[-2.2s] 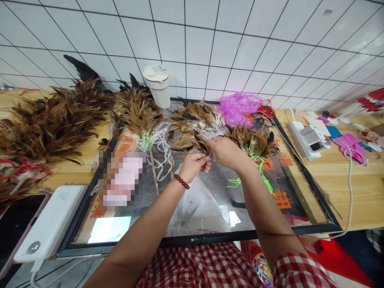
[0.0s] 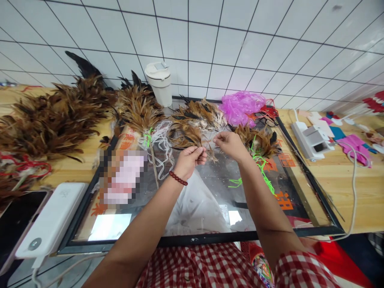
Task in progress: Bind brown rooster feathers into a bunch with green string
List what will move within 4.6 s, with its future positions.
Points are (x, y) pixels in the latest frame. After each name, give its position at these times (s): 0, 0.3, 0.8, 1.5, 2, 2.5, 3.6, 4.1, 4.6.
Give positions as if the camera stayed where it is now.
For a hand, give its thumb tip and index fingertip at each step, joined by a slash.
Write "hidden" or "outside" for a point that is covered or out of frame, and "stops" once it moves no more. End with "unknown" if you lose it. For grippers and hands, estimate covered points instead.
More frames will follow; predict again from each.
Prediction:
bunch of brown rooster feathers: (193, 138) (192, 137) (193, 139) (189, 136) (194, 138) (195, 139) (201, 138) (186, 135) (187, 136)
left hand: (206, 147)/(205, 151) (201, 144)/(200, 148) (203, 147)/(203, 150) (199, 144)/(198, 146) (200, 145)/(200, 148) (203, 147)/(202, 151) (209, 151)/(208, 155) (196, 141)/(196, 145) (198, 144)/(197, 146)
right hand: (212, 141)/(213, 144) (208, 152)/(211, 154) (203, 139)/(208, 141) (213, 151)/(211, 153) (203, 147)/(205, 147) (201, 148)/(204, 148) (202, 146)/(205, 152) (211, 155)/(210, 157) (209, 144)/(212, 143)

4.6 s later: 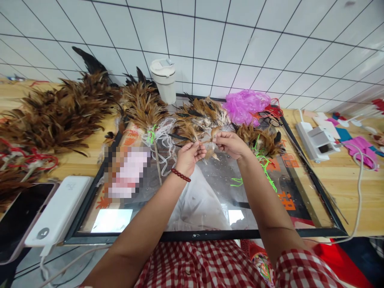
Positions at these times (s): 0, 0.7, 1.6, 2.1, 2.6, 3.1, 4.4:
bunch of brown rooster feathers: (190, 134) (192, 134) (190, 133) (188, 132) (193, 136) (194, 135) (198, 137)
left hand: (201, 141)/(200, 144) (203, 142)/(202, 146) (200, 140)/(201, 144) (198, 140)/(198, 142) (202, 145)/(204, 147) (203, 144)/(203, 147) (208, 147)/(207, 149)
right hand: (212, 142)/(216, 141) (208, 142)/(208, 139) (215, 148)/(205, 147) (213, 138)/(213, 139) (210, 141)/(208, 138) (205, 142)/(206, 139) (202, 151)/(203, 137)

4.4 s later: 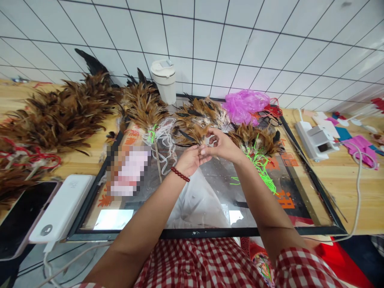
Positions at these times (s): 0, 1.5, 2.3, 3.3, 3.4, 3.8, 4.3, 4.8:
bunch of brown rooster feathers: (198, 136) (196, 135) (190, 134) (185, 131) (188, 131) (194, 130) (156, 126) (186, 130)
left hand: (207, 146)/(206, 148) (206, 145)/(207, 147) (202, 142)/(203, 146) (194, 138)/(195, 143) (198, 140)/(199, 145) (198, 143)/(198, 148) (171, 130)/(176, 137) (195, 139)/(195, 144)
right hand: (202, 150)/(203, 136) (204, 152)/(203, 135) (208, 138)/(209, 141) (206, 136)/(207, 139) (204, 137)/(206, 139) (204, 140)/(202, 140) (205, 153)/(203, 155) (205, 134)/(208, 136)

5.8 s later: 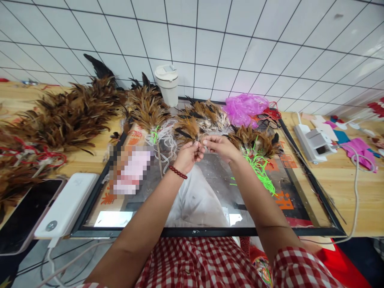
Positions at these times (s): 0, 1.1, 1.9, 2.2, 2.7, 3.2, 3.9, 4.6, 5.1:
bunch of brown rooster feathers: (191, 131) (197, 133) (207, 152) (209, 155) (206, 161) (204, 166) (206, 169) (211, 178) (209, 173)
piece of green string: hidden hidden hidden hidden hidden (247, 157) (249, 154) (237, 162) (222, 165)
left hand: (201, 141)/(200, 146) (205, 143)/(202, 149) (204, 142)/(202, 146) (206, 143)/(206, 144) (205, 141)/(203, 146) (214, 147)/(211, 150) (215, 149)/(213, 151) (230, 166)/(225, 169) (225, 160)/(219, 161)
right hand: (203, 142)/(203, 144) (208, 138)/(207, 138) (201, 143)/(203, 150) (199, 148)/(202, 153) (208, 172)/(211, 177) (250, 163)/(248, 164) (255, 151)/(247, 147) (250, 161)/(251, 161) (222, 160)/(216, 153)

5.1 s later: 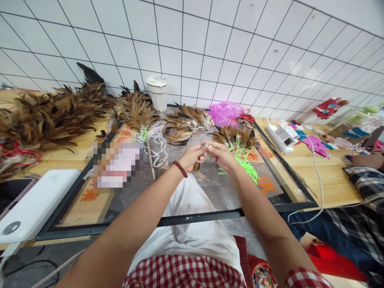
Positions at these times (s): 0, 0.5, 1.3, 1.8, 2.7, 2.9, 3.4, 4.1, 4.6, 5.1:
bunch of brown rooster feathers: (198, 162) (199, 158) (203, 165) (199, 157) (197, 159) (199, 155) (204, 152) (203, 152) (204, 151) (203, 144)
piece of green string: (209, 154) (210, 145) (213, 153) (211, 147) (204, 144) (205, 144) (207, 145) (204, 144) (205, 142) (206, 147)
left hand: (212, 147)/(207, 151) (210, 146)/(208, 151) (216, 160)/(211, 165) (209, 152)/(209, 152) (205, 142)/(201, 144) (207, 142)/(204, 145) (211, 148)/(209, 152) (209, 146)/(208, 151) (212, 147)/(209, 152) (209, 148)/(207, 145)
right hand: (209, 148)/(203, 145) (210, 146)/(209, 143) (215, 147)/(209, 148) (212, 148)/(209, 148) (209, 146)/(209, 149) (212, 144)/(213, 147) (212, 144)/(212, 147) (211, 145)/(212, 149) (210, 145)/(211, 148) (209, 154)/(208, 149)

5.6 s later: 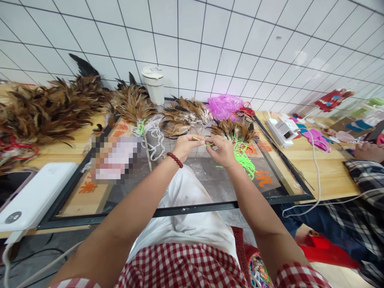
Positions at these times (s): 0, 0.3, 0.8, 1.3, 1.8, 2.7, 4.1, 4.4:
bunch of brown rooster feathers: (197, 142) (200, 146) (198, 145) (202, 145) (201, 144) (202, 147) (204, 156) (204, 154)
left hand: (206, 143)/(203, 139) (205, 145)/(207, 142) (199, 138)/(202, 139) (201, 140)/(203, 139) (200, 142)/(202, 134) (201, 140)/(203, 143) (205, 139)/(202, 143) (204, 136)/(201, 139)
right hand: (208, 146)/(204, 143) (208, 145)/(205, 144) (205, 144)/(203, 145) (206, 140)/(205, 136) (204, 138)/(206, 141) (206, 140)/(210, 140) (203, 142)/(207, 142) (207, 138)/(211, 139)

